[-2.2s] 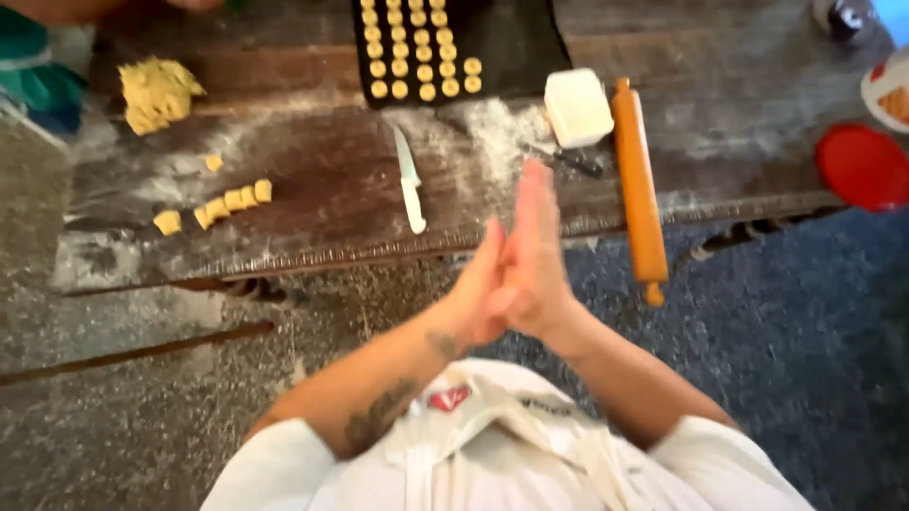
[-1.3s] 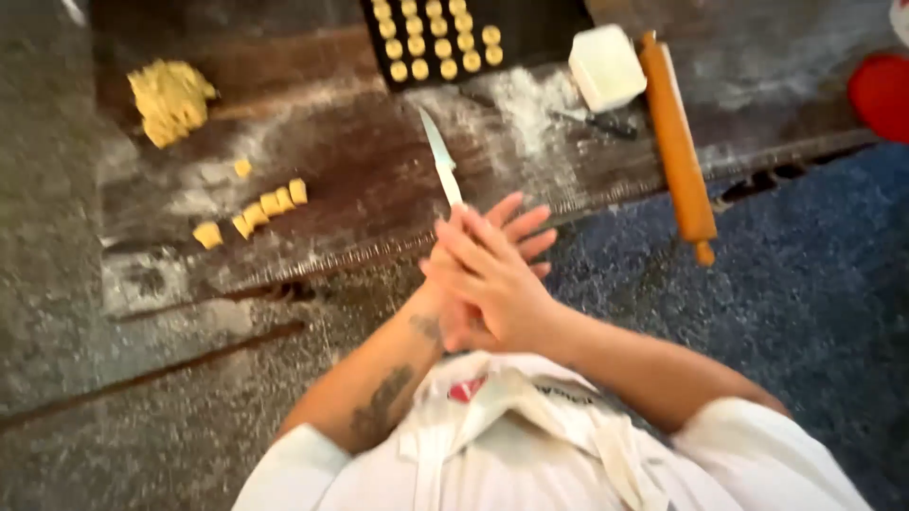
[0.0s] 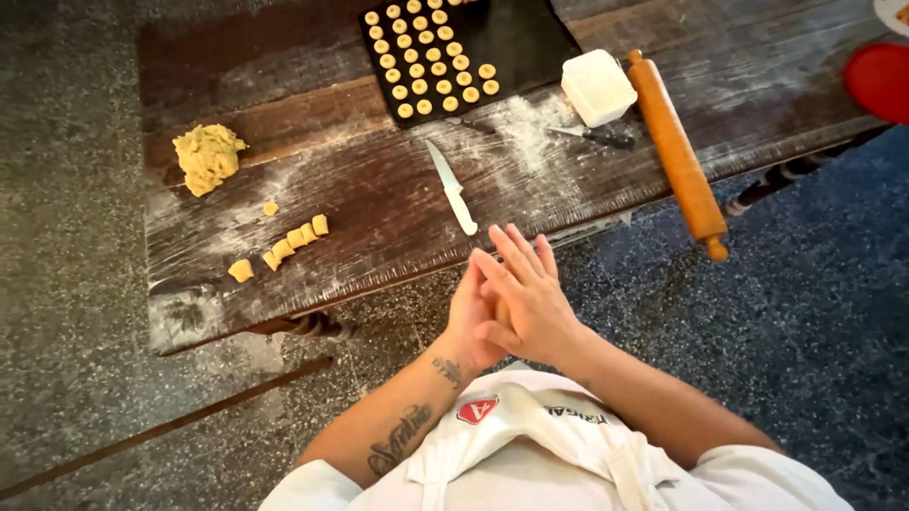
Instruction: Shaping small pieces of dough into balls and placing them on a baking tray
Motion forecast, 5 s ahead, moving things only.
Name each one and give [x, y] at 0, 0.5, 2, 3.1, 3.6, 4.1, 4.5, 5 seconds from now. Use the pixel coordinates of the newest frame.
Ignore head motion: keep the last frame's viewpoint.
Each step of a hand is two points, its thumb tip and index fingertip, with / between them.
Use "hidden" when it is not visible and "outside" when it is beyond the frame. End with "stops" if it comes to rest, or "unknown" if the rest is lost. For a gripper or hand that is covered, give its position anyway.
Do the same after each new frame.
yellow dough ball: hidden hidden hidden hidden [493, 307] [497, 318] [487, 305] [474, 288]
left hand: [469, 255]/[523, 241] [456, 350]/[462, 256] [462, 246]/[516, 232] [455, 255]/[524, 249] [457, 252]/[523, 253] [459, 260]/[520, 260] [448, 235]/[503, 228] [426, 241]/[500, 219]
right hand: [473, 345]/[473, 256] [459, 351]/[466, 252] [468, 387]/[462, 239] [459, 364]/[448, 238] [481, 363]/[470, 246] [472, 377]/[464, 267] [461, 378]/[449, 267] [508, 305]/[505, 222]

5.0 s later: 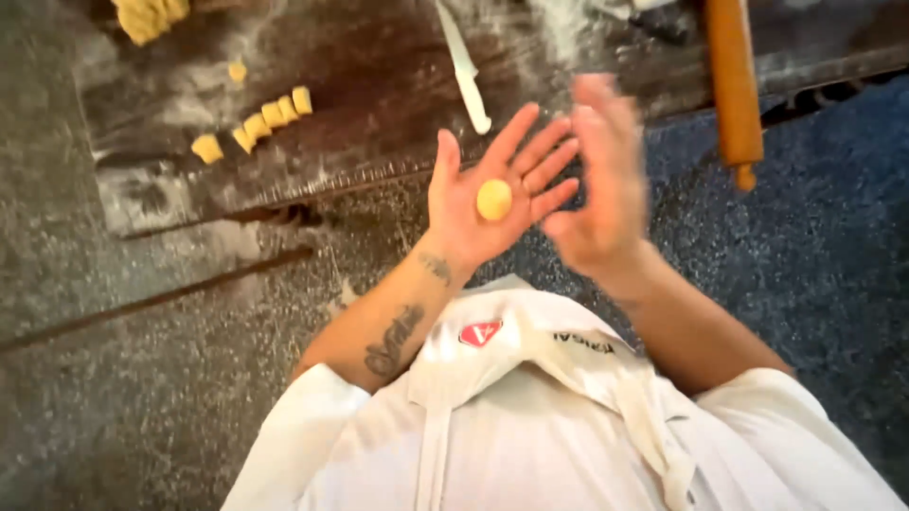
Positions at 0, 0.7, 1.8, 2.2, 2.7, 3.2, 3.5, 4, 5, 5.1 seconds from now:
yellow dough ball: [493, 199] [500, 207] [484, 215] [395, 239] hidden hidden hidden hidden hidden hidden
small oval dough scrap: hidden hidden hidden [482, 167] [375, 154] hidden hidden hidden [365, 146] [365, 146]
left hand: [443, 136]/[534, 116] [459, 135]/[552, 125] [500, 211]/[512, 195] [395, 218]/[408, 222] [379, 212]/[375, 184] [401, 110]/[448, 95] [384, 136]/[444, 107] [388, 165]/[432, 131] [416, 138]/[469, 122] [413, 147]/[466, 131]
right hand: [548, 230]/[555, 123] [506, 289]/[503, 207] [495, 220]/[494, 205] [481, 162]/[477, 157] [368, 258]/[333, 175] [413, 252]/[382, 127] [389, 294]/[358, 157] [379, 270]/[359, 166] [405, 302]/[386, 175] [396, 314]/[374, 181]

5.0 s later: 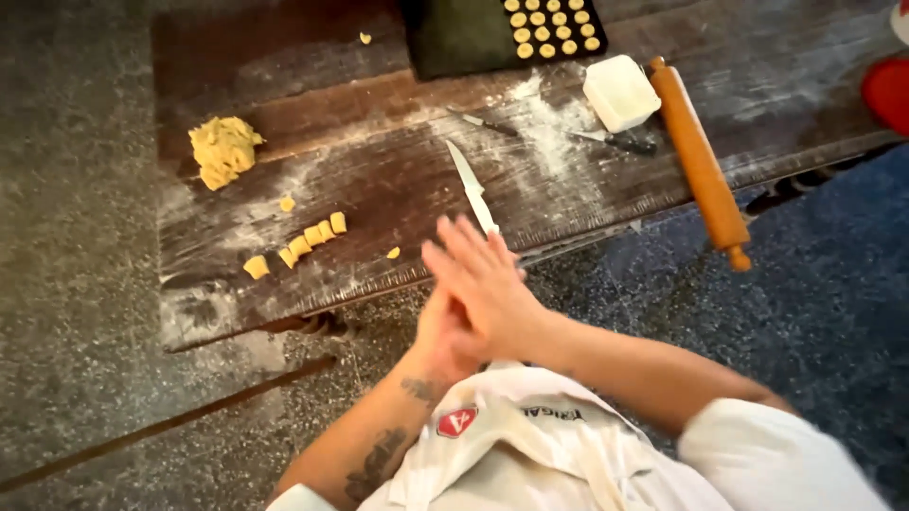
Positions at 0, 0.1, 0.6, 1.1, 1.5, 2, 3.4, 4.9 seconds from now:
yellow dough ball: hidden hidden hidden hidden hidden [475, 309] [450, 308] [455, 309]
left hand: [435, 243]/[479, 226] [433, 250]/[477, 234] [442, 249]/[496, 231] [441, 248]/[488, 234] [435, 260]/[473, 234] [437, 259]/[488, 236] [406, 256]/[473, 238] [405, 250]/[456, 235]
right hand: [433, 384]/[413, 273] [425, 397]/[403, 279] [437, 362]/[424, 261] [450, 365]/[438, 261] [417, 384]/[402, 271] [465, 356]/[449, 249] [463, 364]/[449, 306] [460, 315]/[460, 305]

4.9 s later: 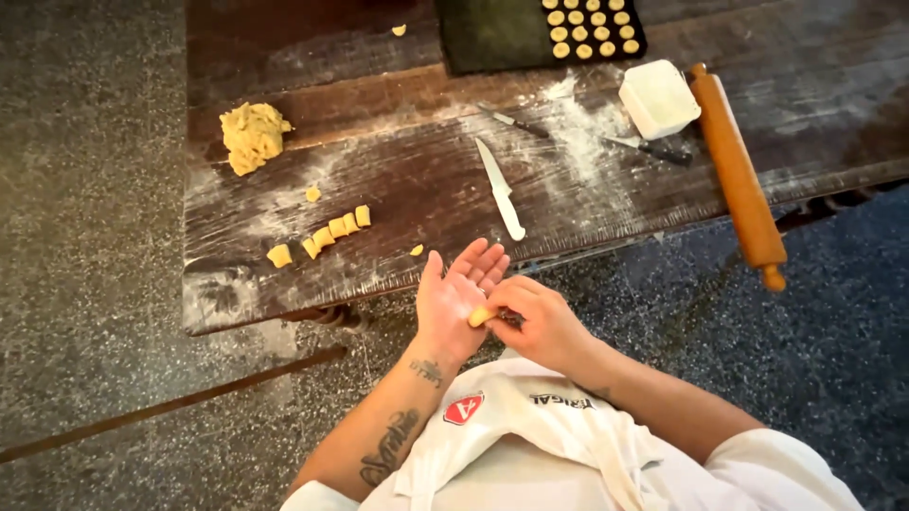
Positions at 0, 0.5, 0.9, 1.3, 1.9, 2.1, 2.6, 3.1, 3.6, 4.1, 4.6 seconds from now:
yellow dough ball: [480, 315] [567, 164] [570, 24] [541, 12] outside stops
cut piece of yellow dough: [362, 216] [362, 216] [362, 216] [362, 216] [362, 216] [362, 216] [362, 216] [376, 224] [383, 213] [363, 250] [348, 268]
small oval dough scrap: [416, 250] [416, 250] [416, 250] [416, 250] [416, 250] [416, 250] [425, 267] [412, 251] [399, 235] [385, 218] [385, 218]
left hand: [431, 252]/[483, 240] [378, 275]/[408, 271] [386, 286]/[405, 280] [402, 351]/[410, 350] [422, 290]/[430, 288] [429, 270]/[433, 273] [376, 256]/[361, 233] [373, 241]/[375, 224] [391, 245]/[390, 237] [371, 260]/[371, 252] [360, 264]/[361, 254]
right hand: [484, 322]/[484, 311] [566, 172]/[569, 163] [570, 31]/[585, 29] [552, 15]/[554, 3] outside [566, 11]/[572, 10] [428, 283]/[420, 266] [417, 252]/[417, 254] [374, 233]/[384, 233] [403, 223]/[401, 223] [473, 215]/[476, 208]

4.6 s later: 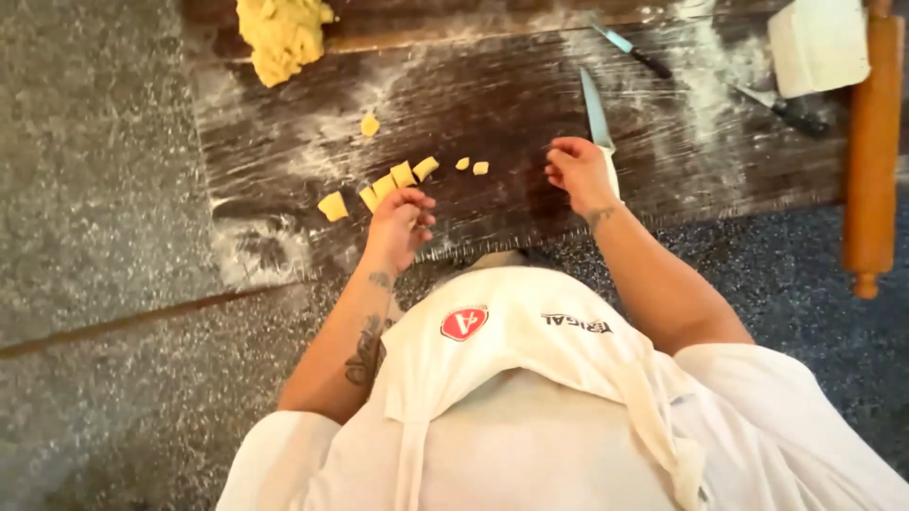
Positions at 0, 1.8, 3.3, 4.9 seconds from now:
cut piece of yellow dough: [413, 220] [468, 209] hidden [465, 237]
left hand: [418, 206]/[419, 195] [468, 182]/[472, 199] [647, 175]/[720, 157] [486, 198]/[469, 218]
right hand: [549, 151]/[551, 140] outside [691, 168]/[869, 126] [843, 329]/[895, 289]

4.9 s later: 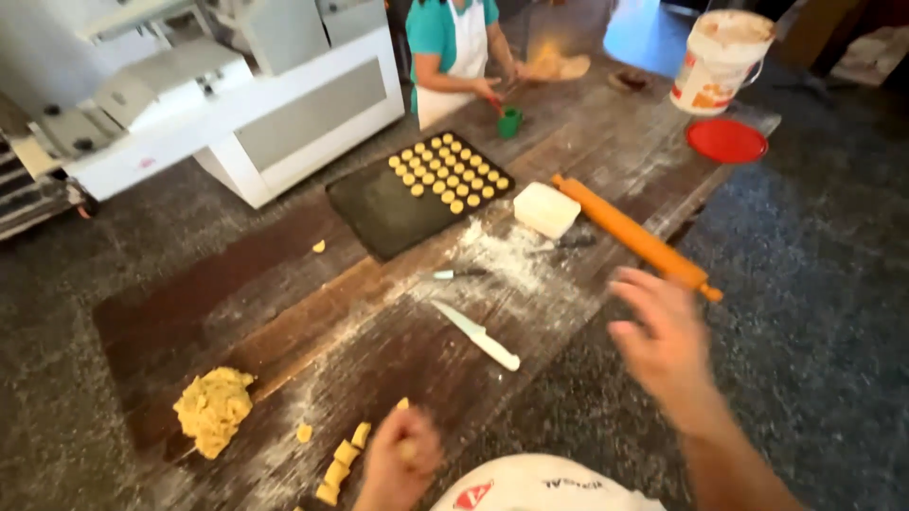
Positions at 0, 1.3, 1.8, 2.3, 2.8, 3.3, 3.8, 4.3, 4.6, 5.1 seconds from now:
cut piece of yellow dough: [408, 451] hidden hidden hidden hidden hidden [525, 452] [519, 461] [517, 429] [595, 309]

